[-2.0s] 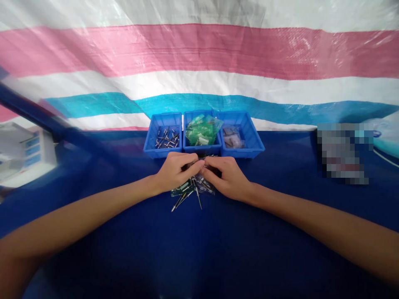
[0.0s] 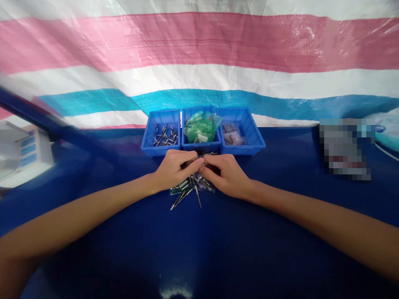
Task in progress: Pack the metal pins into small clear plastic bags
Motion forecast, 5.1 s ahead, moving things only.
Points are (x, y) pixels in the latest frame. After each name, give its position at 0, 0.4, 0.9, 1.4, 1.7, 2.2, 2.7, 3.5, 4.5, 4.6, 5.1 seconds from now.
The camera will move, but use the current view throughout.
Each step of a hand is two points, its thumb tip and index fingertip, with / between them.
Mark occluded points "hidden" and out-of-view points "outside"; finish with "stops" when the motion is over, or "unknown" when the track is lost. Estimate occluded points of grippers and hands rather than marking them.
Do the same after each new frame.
small clear plastic bag with metal pins: (204, 161) (204, 162) (204, 163) (203, 162) (201, 160) (202, 157) (200, 154) stops
left hand: (203, 160)/(189, 172) (203, 161)/(189, 172) (203, 162)/(187, 174) (202, 161)/(189, 173) (201, 159)/(198, 166) (195, 155)/(203, 153) (195, 155)/(200, 150) (199, 158)/(197, 156) (199, 159)/(195, 161) (199, 159)/(197, 160) (196, 158)/(198, 158)
right hand: (200, 167)/(211, 176) (200, 167)/(212, 176) (200, 170)/(210, 178) (199, 169)/(209, 179) (202, 163)/(205, 173) (217, 148)/(211, 176) (208, 157)/(209, 163) (207, 160)/(206, 158) (206, 160)/(204, 159) (205, 161)/(203, 158) (204, 161)/(203, 163)

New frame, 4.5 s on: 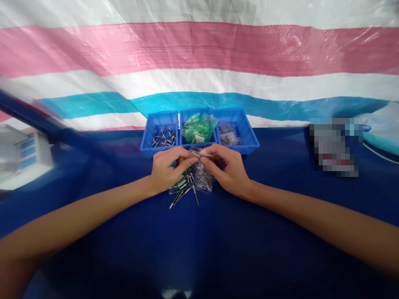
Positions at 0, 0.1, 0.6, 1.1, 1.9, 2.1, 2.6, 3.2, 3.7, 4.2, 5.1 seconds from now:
left hand: (196, 159)/(193, 161) (196, 159)/(194, 160) (193, 158)/(195, 158) (194, 157)/(195, 159) (195, 157)/(196, 159) (195, 158)/(193, 165) (196, 157)/(192, 165) (195, 156)/(194, 162) (188, 152)/(197, 153) (195, 159)/(197, 154) (191, 156)/(195, 150)
right hand: (203, 160)/(201, 158) (202, 161)/(200, 158) (201, 161)/(200, 163) (201, 161)/(200, 164) (201, 162)/(201, 167) (200, 163)/(201, 168) (198, 163)/(205, 171) (199, 161)/(202, 169) (208, 154)/(206, 172) (206, 156)/(203, 157) (206, 156)/(205, 150)

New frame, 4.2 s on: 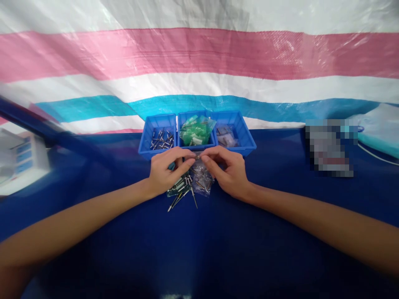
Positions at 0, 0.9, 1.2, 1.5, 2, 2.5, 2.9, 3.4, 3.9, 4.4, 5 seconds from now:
left hand: (193, 161)/(195, 157) (189, 159)/(193, 153) (192, 160)/(190, 143) (191, 160)/(190, 146) (193, 160)/(195, 160) (196, 164)/(198, 164) (193, 162)/(196, 159) (195, 161)/(197, 148) (191, 161)/(192, 160) (193, 163)/(194, 161) (191, 162)/(191, 164)
right hand: (203, 159)/(201, 160) (203, 159)/(202, 153) (202, 160)/(202, 151) (203, 159)/(201, 152) (205, 157)/(199, 160) (201, 160)/(197, 160) (201, 161)/(198, 154) (202, 159)/(201, 160) (200, 162)/(200, 162) (199, 162)/(198, 162) (201, 160)/(202, 165)

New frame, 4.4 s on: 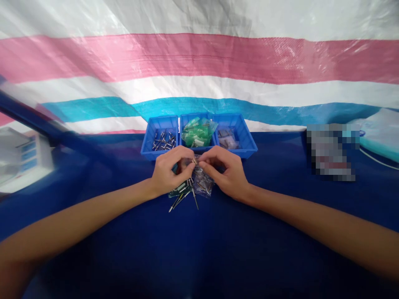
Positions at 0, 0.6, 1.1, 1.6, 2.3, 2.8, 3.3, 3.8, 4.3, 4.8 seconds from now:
left hand: (195, 164)/(196, 162) (193, 163)/(193, 165) (196, 165)/(193, 168) (199, 167)/(191, 168) (200, 168)/(190, 173) stops
right hand: (201, 164)/(199, 163) (203, 162)/(203, 166) (203, 165)/(204, 168) (201, 165)/(199, 166) (199, 168)/(197, 171) stops

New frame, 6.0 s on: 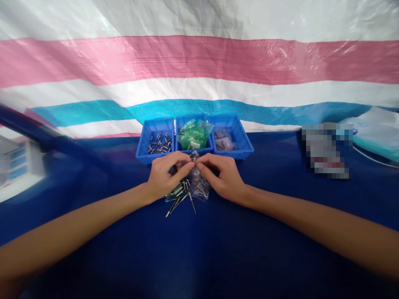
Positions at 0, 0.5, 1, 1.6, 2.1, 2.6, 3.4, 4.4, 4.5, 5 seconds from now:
small clear plastic bag with metal pins: (192, 159) (193, 163) (192, 163) (194, 164) (193, 162) (193, 162) (193, 165) (194, 169) (193, 168) (195, 164)
left hand: (193, 164)/(190, 164) (194, 166)/(193, 165) (191, 166)/(191, 165) (193, 167)/(192, 165) (193, 164)/(191, 165) (192, 165)/(191, 166) (189, 165)/(191, 169) (192, 171)/(192, 175) (191, 168)/(192, 172) (196, 168)/(195, 166)
right hand: (198, 166)/(195, 170) (199, 165)/(195, 166) (197, 169)/(195, 167) (199, 169)/(198, 169) (198, 168)/(198, 169) (197, 168)/(197, 170) (196, 170)/(196, 169) (197, 177)/(199, 181) (197, 174)/(198, 177) (200, 169)/(198, 168)

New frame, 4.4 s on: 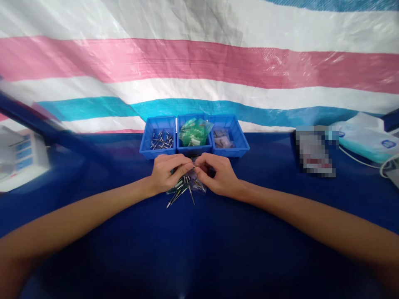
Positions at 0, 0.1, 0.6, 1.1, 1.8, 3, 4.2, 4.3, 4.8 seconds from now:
left hand: (192, 165)/(192, 169) (191, 162)/(192, 166) (196, 162)/(195, 160) (197, 164)/(198, 160) (193, 162)/(186, 167) (193, 160)/(191, 161) (200, 165)/(194, 167) stops
right hand: (197, 170)/(198, 174) (197, 167)/(197, 170) (200, 162)/(198, 162) (204, 160)/(202, 159) (199, 163)/(197, 164) stops

